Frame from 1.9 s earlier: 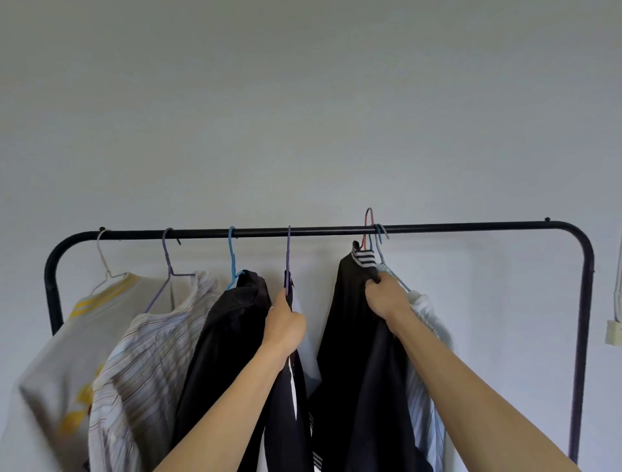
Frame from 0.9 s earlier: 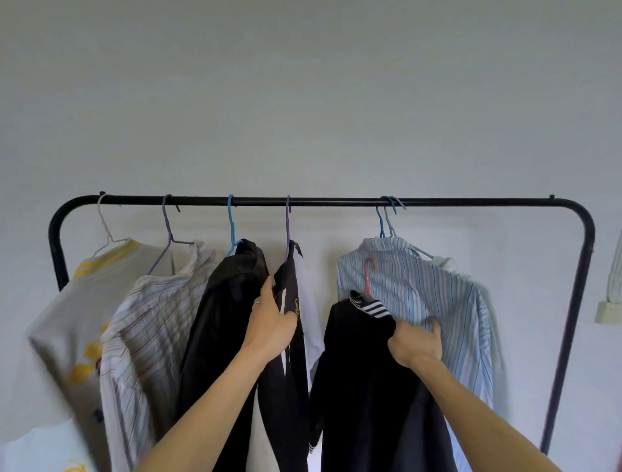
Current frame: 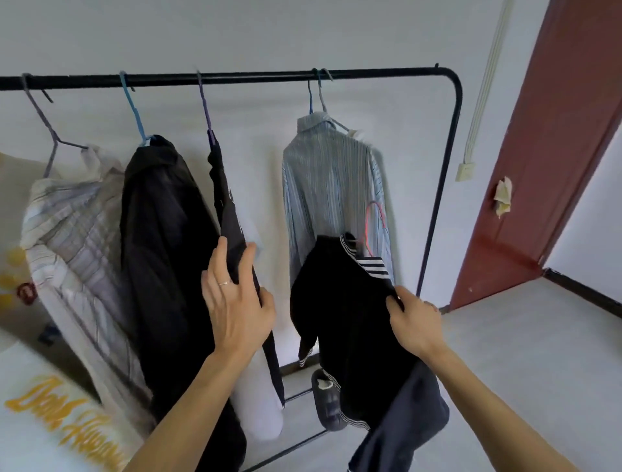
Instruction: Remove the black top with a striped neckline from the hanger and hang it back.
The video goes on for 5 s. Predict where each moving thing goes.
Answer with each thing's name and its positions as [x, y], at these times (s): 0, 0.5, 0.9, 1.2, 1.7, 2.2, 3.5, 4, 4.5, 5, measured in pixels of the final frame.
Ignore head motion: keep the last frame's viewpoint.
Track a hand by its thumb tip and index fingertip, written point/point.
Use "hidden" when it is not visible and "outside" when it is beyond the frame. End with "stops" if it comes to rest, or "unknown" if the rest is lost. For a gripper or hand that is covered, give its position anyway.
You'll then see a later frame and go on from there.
black top with striped collar: [360, 346] [402, 460] outside outside outside outside [375, 350] [288, 205] [292, 214] [284, 217]
left hand: [261, 292]/[250, 246] [359, 348]/[362, 312] [455, 428]/[440, 427] outside outside [518, 428]/[529, 381] [276, 225]/[264, 183] [241, 178]/[207, 151] [229, 176]/[214, 148] [230, 175]/[211, 144]
right hand: [394, 298]/[394, 308] [482, 424]/[484, 438] outside outside outside outside [374, 288]/[391, 295] [290, 131]/[300, 134] [286, 169]/[282, 158] [280, 174]/[263, 147]

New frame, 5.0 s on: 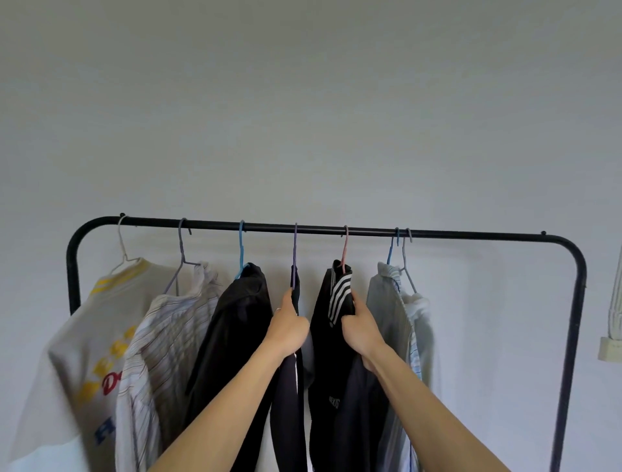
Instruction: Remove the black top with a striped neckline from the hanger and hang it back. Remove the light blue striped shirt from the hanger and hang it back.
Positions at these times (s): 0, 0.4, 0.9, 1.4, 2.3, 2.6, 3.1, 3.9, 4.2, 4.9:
black top with striped collar: [342, 380] [342, 383] [356, 386] [359, 385] [340, 381] [353, 381] [365, 376] [371, 380] [382, 376] [378, 398]
light blue striped shirt: [394, 341] [394, 341] [394, 341] [394, 341] [394, 341] [394, 341] [430, 365] [462, 365] [480, 361] [468, 403]
left hand: [298, 318]/[291, 284] [295, 323]/[290, 284] [296, 324]/[291, 284] [301, 324]/[295, 286] [343, 300]/[326, 261] [374, 321]/[351, 279] [368, 322]/[353, 282] [355, 323]/[356, 290] [351, 323]/[355, 290] [366, 336]/[357, 295]
right hand: [348, 326]/[338, 293] [360, 328]/[344, 297] [362, 327]/[348, 296] [358, 327]/[348, 300] [385, 306]/[388, 284] [428, 328]/[415, 313] [400, 311]/[401, 318] [452, 283]/[444, 289] [448, 269]/[440, 278] [442, 324]/[446, 331]

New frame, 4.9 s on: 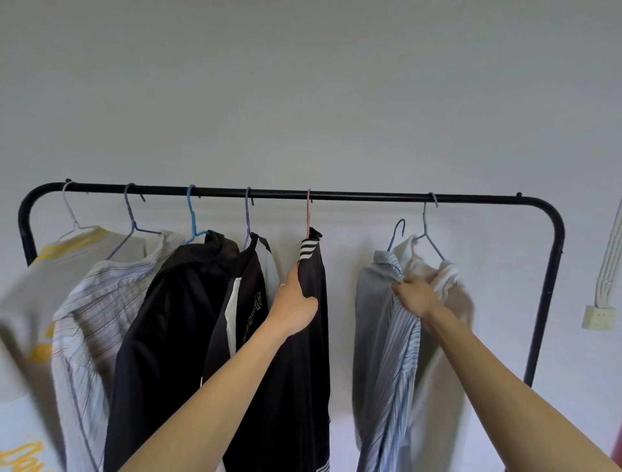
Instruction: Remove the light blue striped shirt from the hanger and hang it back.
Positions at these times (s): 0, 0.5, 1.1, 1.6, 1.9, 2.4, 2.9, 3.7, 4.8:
black top with striped collar: [296, 360] outside outside outside outside outside outside [295, 354] [306, 349]
light blue striped shirt: [387, 365] [364, 436] outside hidden hidden hidden outside [356, 352] [373, 343]
left hand: [310, 301]/[307, 260] [321, 356]/[339, 303] outside outside outside outside outside [314, 285]/[307, 260] [308, 280]/[311, 255]
right hand: [396, 290]/[398, 296] [392, 360]/[399, 381] outside outside unknown

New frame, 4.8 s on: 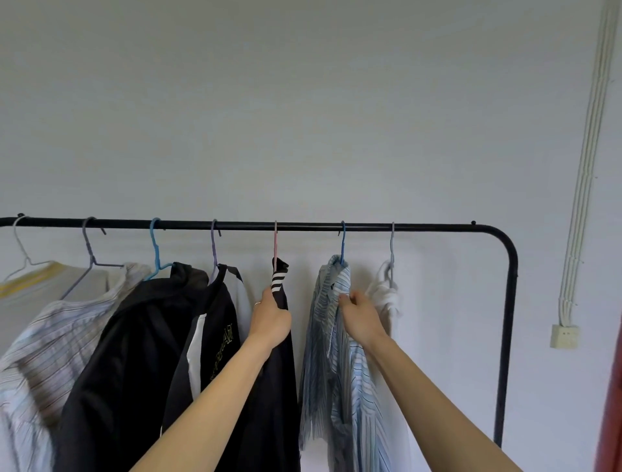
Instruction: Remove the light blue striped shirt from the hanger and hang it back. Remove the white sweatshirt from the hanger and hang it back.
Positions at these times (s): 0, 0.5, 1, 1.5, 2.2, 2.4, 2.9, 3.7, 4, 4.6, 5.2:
black top with striped collar: [272, 389] [281, 349] stops
light blue striped shirt: [340, 380] [345, 383] [343, 379] [336, 387] [340, 377] [342, 384] [331, 424] [331, 424] [331, 424] [331, 424] [334, 365]
white hooded sweatshirt: [391, 380] [391, 380] [387, 381] [386, 387] [402, 368] [402, 388] outside outside outside outside [414, 360]
left hand: [276, 314]/[280, 287] [332, 289]/[318, 249] [340, 312]/[338, 283] [346, 312]/[339, 276] [344, 307]/[329, 269] [349, 306]/[329, 268] [431, 344]/[432, 298] outside outside [442, 360]/[447, 345] [337, 311]/[347, 280]
right hand: [342, 292]/[344, 305] [371, 287]/[375, 282] [397, 306]/[406, 301] [396, 305]/[406, 307] [428, 274]/[428, 274] [427, 302]/[426, 301] [511, 407]/[505, 397] outside outside [523, 447]/[513, 453] [437, 267]/[430, 274]

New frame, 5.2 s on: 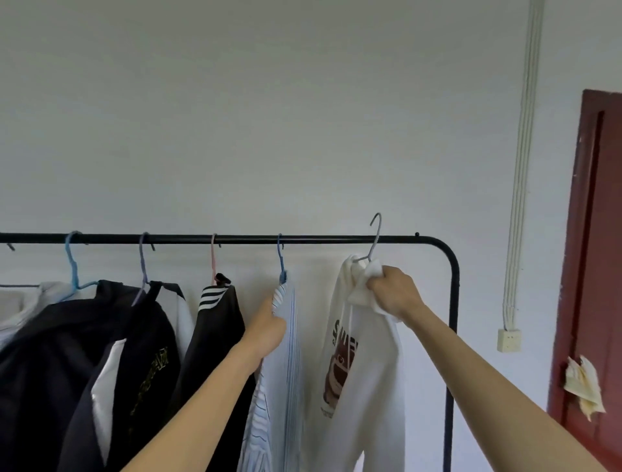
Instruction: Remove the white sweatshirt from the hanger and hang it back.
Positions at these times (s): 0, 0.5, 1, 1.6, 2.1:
light blue striped shirt: [277, 384] [276, 386] [279, 408] [273, 422] [281, 432]
white hooded sweatshirt: [358, 375] [348, 382] [355, 404] [341, 406] [351, 416]
left hand: [274, 328]/[288, 294] [277, 328]/[283, 284] [279, 328]/[287, 286] [292, 339]/[276, 289] [299, 345]/[281, 301]
right hand: [376, 279]/[370, 286] [351, 315]/[361, 309] [355, 315]/[354, 316] [362, 339]/[360, 296] [364, 342]/[363, 300]

